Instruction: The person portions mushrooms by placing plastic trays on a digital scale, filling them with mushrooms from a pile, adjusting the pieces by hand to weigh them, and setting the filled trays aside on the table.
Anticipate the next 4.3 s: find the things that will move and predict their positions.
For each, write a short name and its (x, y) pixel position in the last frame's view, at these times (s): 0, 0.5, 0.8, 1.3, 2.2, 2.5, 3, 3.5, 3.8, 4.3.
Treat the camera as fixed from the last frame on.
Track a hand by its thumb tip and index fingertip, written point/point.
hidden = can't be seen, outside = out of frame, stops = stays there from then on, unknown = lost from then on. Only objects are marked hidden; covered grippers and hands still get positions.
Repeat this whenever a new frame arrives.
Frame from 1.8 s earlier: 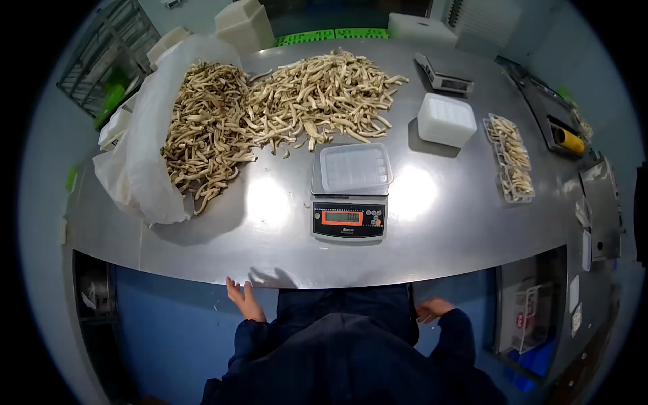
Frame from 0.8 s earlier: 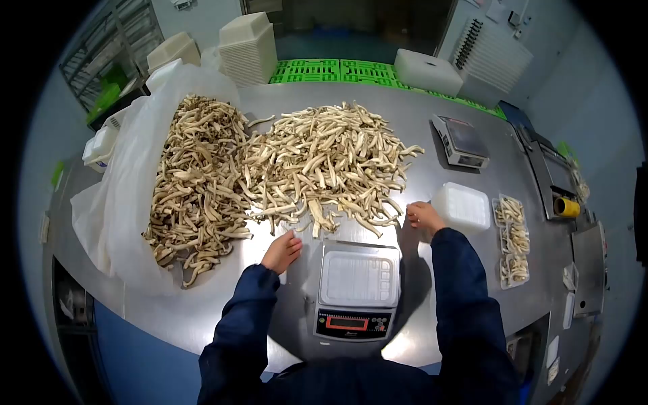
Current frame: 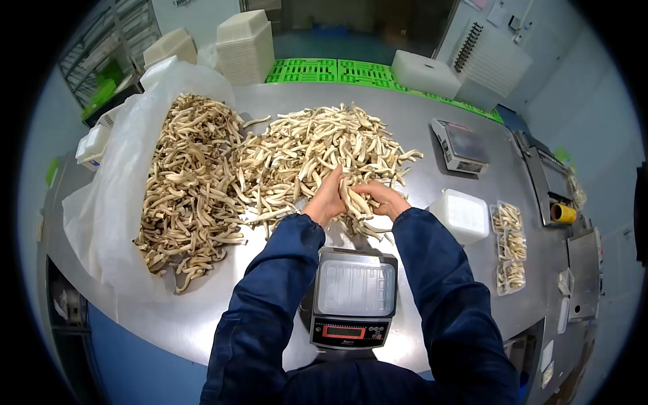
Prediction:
handful of pale mushrooms: (355, 204) (362, 200) (364, 185) (365, 278) (361, 287) stops
thick pale mushroom: hidden hidden (341, 200) (293, 241) (348, 309) (315, 302) (331, 275) (354, 304) stops
left hand: (340, 166)/(357, 172) (345, 184)/(348, 181) (331, 180)/(343, 182) (295, 220)/(305, 223) (354, 335)/(337, 300) (317, 318)/(323, 305) (330, 286)/(331, 268) (341, 291)/(347, 275) (237, 257)/(235, 249) (282, 230)/(267, 227)
right hand: (353, 187)/(349, 190) (366, 181)/(362, 180) (364, 166)/(358, 168) (364, 297)/(349, 276) (357, 350)/(357, 342) (343, 360)/(345, 347) (382, 351)/(379, 344) (411, 322)/(408, 315) (408, 327)/(404, 323) (409, 351)/(404, 347)

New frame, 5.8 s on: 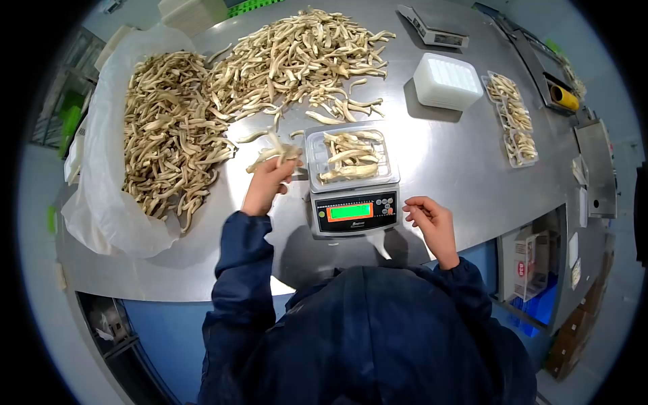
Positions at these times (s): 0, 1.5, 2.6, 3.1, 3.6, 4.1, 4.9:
small bunch of slender mushrooms: (274, 154) (259, 176) stops
long curved mushroom: hidden (311, 143) (311, 143) (309, 150) (327, 145) (302, 141) (293, 138)
left hand: (293, 164)/(299, 165) (346, 225)/(351, 220) (289, 126)/(296, 130) (306, 130)/(305, 132) (332, 145)/(331, 141) (289, 162)/(285, 162) (282, 159)/(277, 157)
right hand: (412, 208)/(407, 203) (410, 158)/(406, 160) (452, 204)/(447, 201) (445, 200)/(440, 196) (430, 184)/(424, 179) (431, 189)/(425, 185) (351, 137)/(357, 128)

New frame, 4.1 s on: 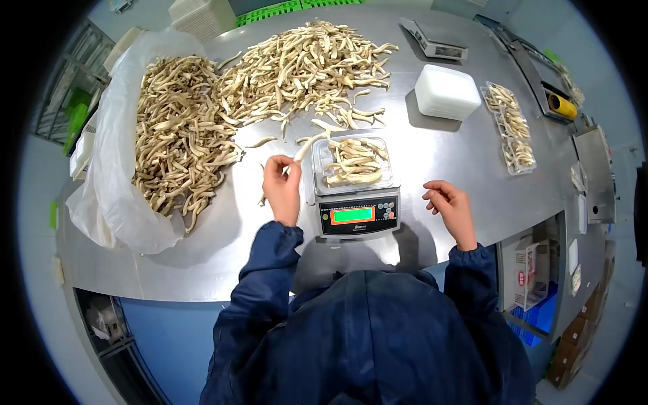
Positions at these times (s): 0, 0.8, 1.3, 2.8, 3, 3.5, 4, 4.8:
long curved mushroom: (309, 145) (301, 142) (292, 160) (357, 143) (357, 143) (359, 137) (357, 144) hidden
left hand: (296, 164)/(292, 164) (290, 160)/(285, 159) (281, 179)/(276, 173) (317, 163)/(316, 147) (330, 165)/(325, 145) (303, 142)/(311, 130) (335, 153)/(329, 150) (337, 172)/(340, 159)
right hand: (431, 192)/(425, 188) (355, 141)/(361, 134) (356, 141)/(352, 137) (372, 157)/(369, 147) (379, 130)/(371, 123) (368, 121)/(363, 118) (361, 131)/(363, 129) (374, 159)/(374, 152)

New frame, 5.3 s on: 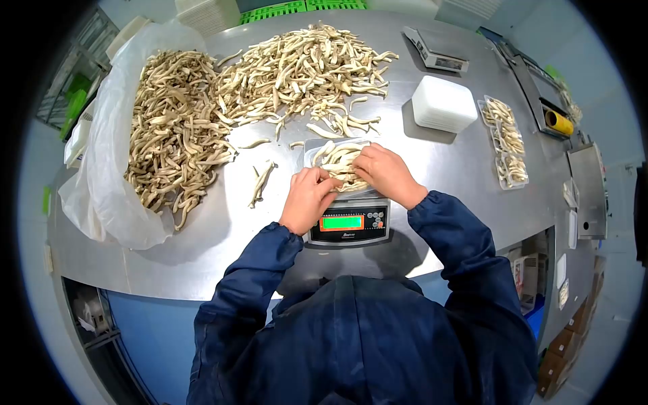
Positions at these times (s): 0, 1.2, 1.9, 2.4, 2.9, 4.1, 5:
clear plastic tray: (343, 168) (343, 168) (344, 170) (346, 172) (338, 172) (421, 164) (514, 206)
handful of pale mushrooms: (342, 167) (344, 169) (345, 170) (347, 172) (335, 173) (424, 164) (514, 206)
left hand: (334, 196)/(338, 185) (318, 179)/(320, 166) (340, 196)/(329, 144) (337, 200)/(324, 143) (331, 202)/(316, 146) (251, 219)/(243, 197) (268, 208)/(252, 184)
right hand: (359, 170)/(361, 166) (368, 178)/(367, 171) (362, 167)/(363, 142) (383, 162)/(382, 158) (345, 177)/(343, 146) (452, 172)/(450, 171) (508, 220)/(509, 222)

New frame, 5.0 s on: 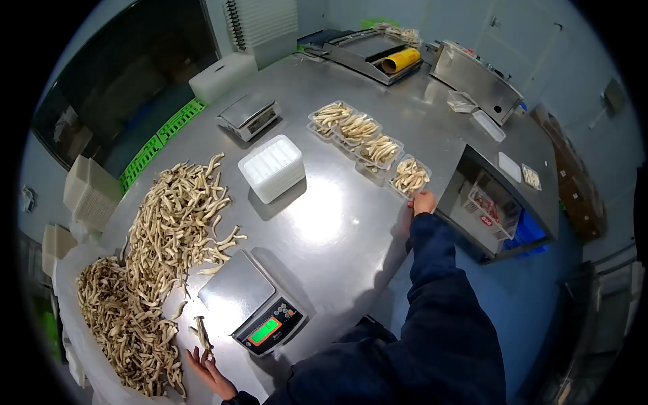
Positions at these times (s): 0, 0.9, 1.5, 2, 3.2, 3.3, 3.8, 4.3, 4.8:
clear plastic tray: (409, 177) (375, 151) stops
clear plastic tray: hidden hidden (269, 161) (269, 161) (235, 295) stops
handful of pale mushrooms: (409, 177) (375, 151) stops
small bunch of slender mushrooms: (201, 333) (201, 333) (201, 333) (201, 333) (201, 337) (200, 329) (199, 336) (200, 307) hidden
handful of pale mushrooms: hidden hidden hidden hidden hidden hidden hidden (218, 254) (207, 264)
left hand: (203, 360)/(186, 349) (204, 362)/(184, 354) (201, 382)/(177, 376) (212, 387)/(192, 380) (208, 351)/(195, 351) (205, 338)/(187, 337) (205, 344)/(201, 337) (203, 310)/(206, 309) (199, 264)/(201, 257)
right hand: (415, 193)/(417, 192) (382, 164)/(387, 164) (281, 171)/(281, 170) (279, 171)/(281, 170) (304, 289)/(299, 277) (304, 300)/(298, 285) (287, 309)/(284, 289) (243, 226)/(241, 214) (202, 259)/(211, 259)

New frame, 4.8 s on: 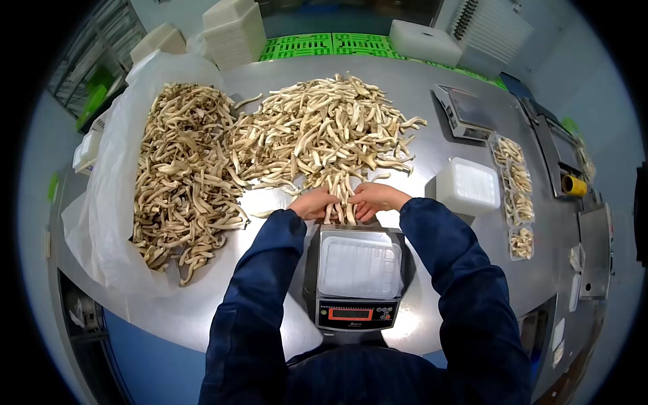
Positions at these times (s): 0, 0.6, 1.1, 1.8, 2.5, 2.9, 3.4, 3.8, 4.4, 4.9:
handful of pale mushrooms: (341, 202) (378, 182) (392, 176) (350, 177) (355, 169) (384, 167) (339, 260) (354, 289) (358, 298) (358, 298)
few pale mushroom stalks: hidden hidden hidden hidden hidden hidden hidden hidden (408, 261) (361, 272)
left hand: (340, 200)/(344, 193) (371, 173)/(376, 174) (291, 196)/(291, 199) (337, 152)/(343, 155) (322, 134)/(335, 147) (313, 144)/(332, 158) (310, 213)/(342, 216) (324, 231)/(350, 226) (334, 284)/(349, 245) (348, 278)/(353, 267)
right hand: (348, 198)/(350, 203) (370, 160)/(363, 166) (377, 161)/(377, 167) (349, 156)/(346, 158) (349, 152)/(345, 148) (366, 150)/(360, 147) (355, 272)/(345, 250) (343, 278)/(345, 250) (400, 254)/(381, 255) (370, 253)/(360, 259)

